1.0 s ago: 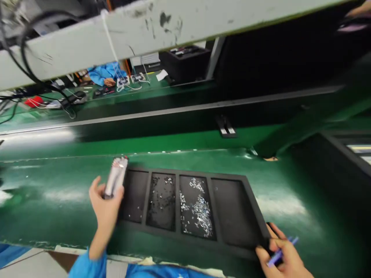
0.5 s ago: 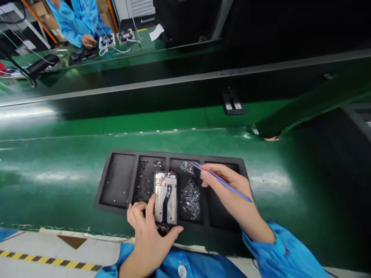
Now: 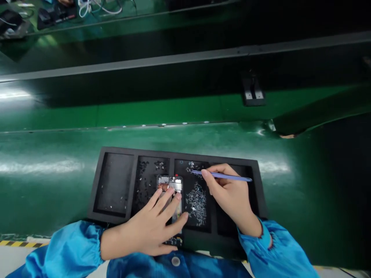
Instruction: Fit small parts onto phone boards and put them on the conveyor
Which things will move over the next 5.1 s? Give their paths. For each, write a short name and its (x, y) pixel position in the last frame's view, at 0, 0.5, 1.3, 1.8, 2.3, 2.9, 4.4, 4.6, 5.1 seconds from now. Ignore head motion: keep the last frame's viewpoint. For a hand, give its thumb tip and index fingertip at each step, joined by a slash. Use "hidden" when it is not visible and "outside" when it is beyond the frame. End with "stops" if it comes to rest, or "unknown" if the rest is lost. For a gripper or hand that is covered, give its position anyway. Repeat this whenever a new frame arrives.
open phone chassis with circuit board: (170, 208) (177, 212) (178, 216) (178, 215) (175, 213) (175, 215) stops
blue tweezers: (222, 176) (218, 174) (196, 204) (181, 213) (199, 194) (221, 171) (155, 175) (155, 176) (187, 170)
left hand: (178, 250)/(187, 215) (185, 261)/(195, 224) (182, 235)/(184, 206) (178, 231)/(179, 210) (175, 216)/(174, 190) (172, 212)/(172, 187) (169, 222)/(171, 213) (168, 221)/(171, 213) (170, 223)/(171, 210)
right hand: (201, 169)/(205, 174) (198, 169)/(203, 173) (179, 195)/(176, 192) (176, 202)/(171, 199) unknown

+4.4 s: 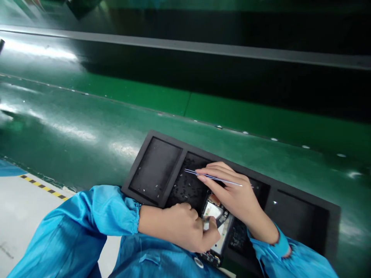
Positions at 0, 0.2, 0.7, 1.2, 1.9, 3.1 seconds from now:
blue tweezers: (213, 178) (212, 178) (277, 189) (260, 195) (281, 197) (302, 265)
left hand: (207, 228)/(210, 221) (208, 228)/(212, 221) (209, 231)/(211, 217) (210, 213)/(216, 189) (205, 213)/(215, 184) (209, 205)/(211, 186)
right hand: (200, 176)/(195, 175) (199, 176)/(194, 176) (242, 180)/(236, 178) (243, 189)/(236, 193) (273, 189)/(255, 197) (277, 250)/(279, 236)

